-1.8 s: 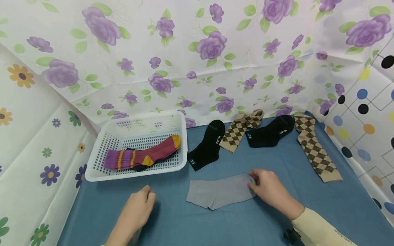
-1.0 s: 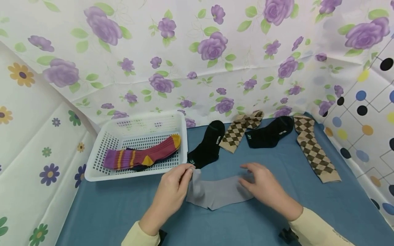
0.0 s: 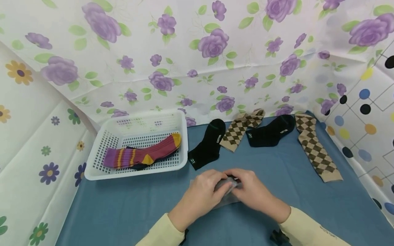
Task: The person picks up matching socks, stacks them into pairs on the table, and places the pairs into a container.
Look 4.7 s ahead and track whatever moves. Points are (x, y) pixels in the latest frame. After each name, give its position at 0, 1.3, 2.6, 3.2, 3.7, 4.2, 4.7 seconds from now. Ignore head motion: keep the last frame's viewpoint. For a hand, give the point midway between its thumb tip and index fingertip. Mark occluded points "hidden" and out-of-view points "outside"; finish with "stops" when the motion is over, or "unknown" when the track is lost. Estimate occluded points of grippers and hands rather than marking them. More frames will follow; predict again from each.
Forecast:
gray sock: (226, 187) (231, 180) (224, 170) (224, 182) (222, 185) (222, 187) (222, 189)
left hand: (226, 180) (217, 182) (195, 166) (194, 175) (192, 176) (191, 178) (190, 181)
right hand: (223, 177) (226, 172) (247, 159) (251, 166) (248, 174) (248, 176) (247, 181)

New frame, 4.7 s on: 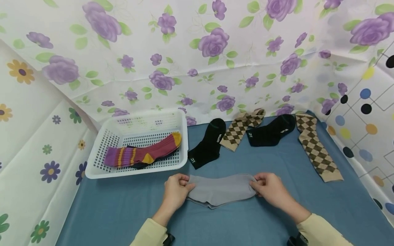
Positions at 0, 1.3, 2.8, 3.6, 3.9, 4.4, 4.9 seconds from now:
left hand: (190, 180) (190, 182) (202, 198) (196, 187) (192, 183) (193, 186) (193, 187)
right hand: (247, 180) (250, 179) (242, 186) (241, 185) (243, 177) (243, 178) (246, 181)

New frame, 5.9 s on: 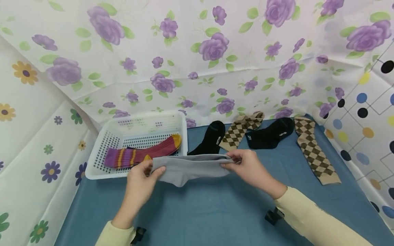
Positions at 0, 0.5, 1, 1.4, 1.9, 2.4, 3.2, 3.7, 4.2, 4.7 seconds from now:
gray sock: (190, 169) (164, 156) (151, 150) (144, 147) stops
gray sock: (193, 158) (167, 146) (153, 139) (149, 137) hidden hidden hidden hidden hidden hidden
left hand: (162, 165) (136, 155) (120, 151) (116, 149) (116, 153) (117, 155) (118, 154) (126, 145) (152, 143) (180, 159)
right hand: (219, 162) (195, 147) (176, 139) (171, 135) (173, 136) (170, 135) (168, 135) (164, 135) (170, 132) (192, 142)

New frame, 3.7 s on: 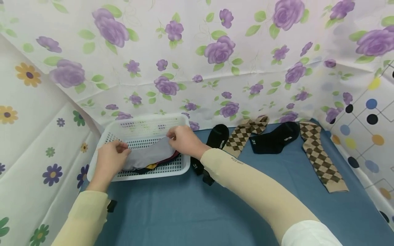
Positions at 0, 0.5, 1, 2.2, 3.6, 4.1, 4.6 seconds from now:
black ankle sock: (275, 139) (275, 139) (275, 139) (275, 139) (244, 169) (229, 186) (220, 192)
left hand: (129, 148) (156, 147) (184, 165) (202, 192) (207, 187) (212, 179) (208, 177)
right hand: (167, 138) (174, 136) (196, 146) (251, 149) (238, 168) (215, 188) (221, 178)

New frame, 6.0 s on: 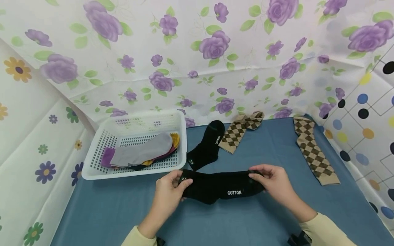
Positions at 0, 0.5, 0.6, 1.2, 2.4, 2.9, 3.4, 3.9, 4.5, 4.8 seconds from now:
black ankle sock: (219, 186) (220, 195) stops
left hand: (188, 177) (190, 189) (189, 188) (196, 195) (197, 199) (197, 199) (195, 197) stops
right hand: (245, 171) (242, 182) (243, 180) (231, 191) (239, 192) (243, 194) (241, 191) (208, 160) (195, 149) (196, 154)

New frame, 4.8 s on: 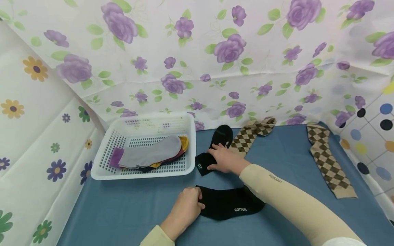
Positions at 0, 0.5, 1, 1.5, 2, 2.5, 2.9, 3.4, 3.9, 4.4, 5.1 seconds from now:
black ankle sock: (213, 150) (215, 153) (216, 161) (230, 162) (246, 171) (243, 176) (241, 181) (239, 180) (233, 175) (233, 181) (229, 179)
left hand: (200, 201) (200, 200) (200, 200) (201, 201) (209, 185) (221, 162) (226, 167) (220, 169) (210, 165) (201, 164) (193, 167)
right hand: (205, 158) (210, 162) (211, 163) (227, 156) (240, 165) (233, 169) (229, 172) (229, 177) (240, 180) (251, 181) (262, 169)

